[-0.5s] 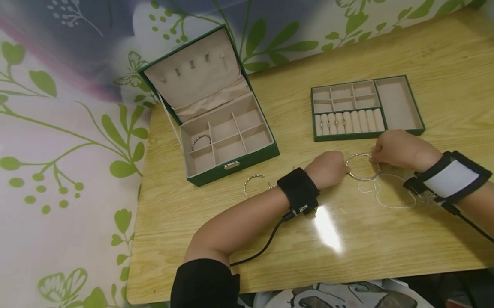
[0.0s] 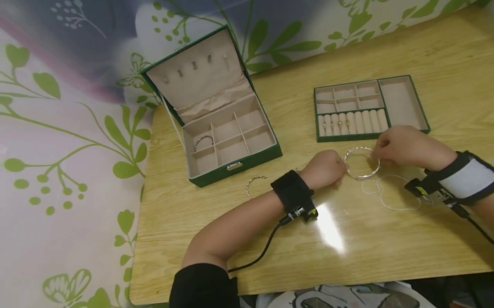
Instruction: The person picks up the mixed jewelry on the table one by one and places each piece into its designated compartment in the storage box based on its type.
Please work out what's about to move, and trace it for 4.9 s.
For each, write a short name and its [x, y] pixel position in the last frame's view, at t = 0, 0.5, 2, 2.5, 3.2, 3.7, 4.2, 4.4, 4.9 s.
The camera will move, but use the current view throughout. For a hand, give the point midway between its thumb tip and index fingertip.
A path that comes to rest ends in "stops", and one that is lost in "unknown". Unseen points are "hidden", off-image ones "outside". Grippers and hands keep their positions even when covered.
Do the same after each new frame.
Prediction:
shiny silver bangle: [362, 163] [332, 140] [294, 124] [272, 108] [228, 104] [218, 118] [226, 130] [228, 131] [224, 134]
left hand: [339, 170] [310, 144] [267, 133] [220, 128] [187, 149] stops
right hand: [368, 156] [344, 139] [308, 124] [287, 107] [236, 101] [222, 112] [226, 120] stops

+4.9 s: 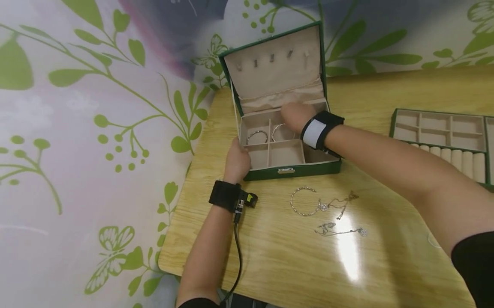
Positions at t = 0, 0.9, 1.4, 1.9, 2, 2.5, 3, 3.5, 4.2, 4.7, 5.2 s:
twisted silver bracelet: [305, 202] [305, 202] [305, 202] [305, 202] [305, 202] [297, 200] [298, 198] [307, 191] [323, 165] [325, 145] [331, 138]
left hand: [243, 142] [244, 140] [272, 163] [294, 189] [295, 191] [291, 196] [290, 201] [293, 197] [305, 163] [306, 142] [312, 136]
right hand: [287, 122] [286, 125] [291, 133] [306, 184] [306, 193] [308, 213] [303, 207] [314, 199] [336, 160] [344, 141] [348, 133]

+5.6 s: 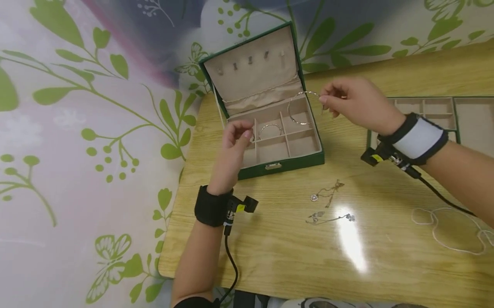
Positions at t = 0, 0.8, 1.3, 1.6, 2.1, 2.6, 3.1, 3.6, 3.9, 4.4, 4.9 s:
twisted silver bracelet: [304, 108] [295, 122] stops
left hand: [252, 130] [232, 148] [233, 149] [234, 149] [235, 151] [233, 140] [284, 150] [319, 182] [320, 184] [318, 184] [318, 180]
right hand: [316, 104] [299, 111] [299, 113] [300, 112] [302, 119] [298, 123] [301, 123] [328, 173] [325, 185] [327, 183] [320, 182]

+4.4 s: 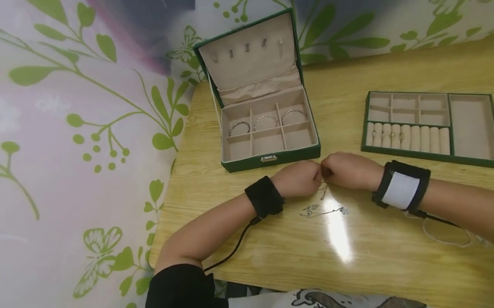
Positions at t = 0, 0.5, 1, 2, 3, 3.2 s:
gold necklace with round pendant: [323, 186] [320, 183] [318, 182] [319, 174] [302, 153] hidden
left hand: [313, 179] [313, 174] [308, 173] [278, 149] [259, 146] unknown
right hand: [322, 177] [315, 177] [324, 177] [355, 157] [327, 119] unknown

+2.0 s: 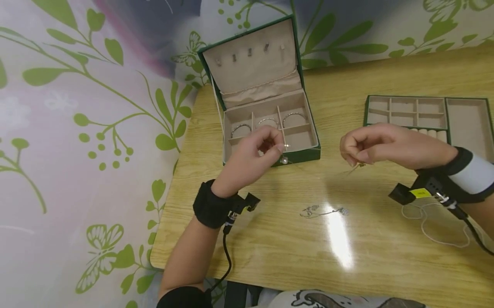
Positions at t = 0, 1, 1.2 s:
gold necklace with round pendant: [320, 174] [302, 154] hidden
left hand: [279, 148] [261, 146] unknown
right hand: [354, 156] [326, 119] unknown

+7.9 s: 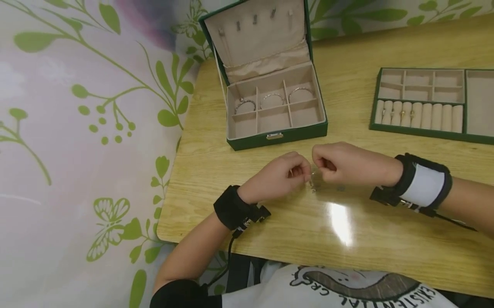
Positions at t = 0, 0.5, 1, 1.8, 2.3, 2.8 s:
silver necklace with charms: [314, 181] [313, 178] [319, 155] [301, 80] [297, 78] hidden
left hand: [304, 176] [299, 152] [285, 126] [248, 95] [245, 93] unknown
right hand: [321, 169] [324, 154] [344, 105] [350, 77] [346, 72] unknown

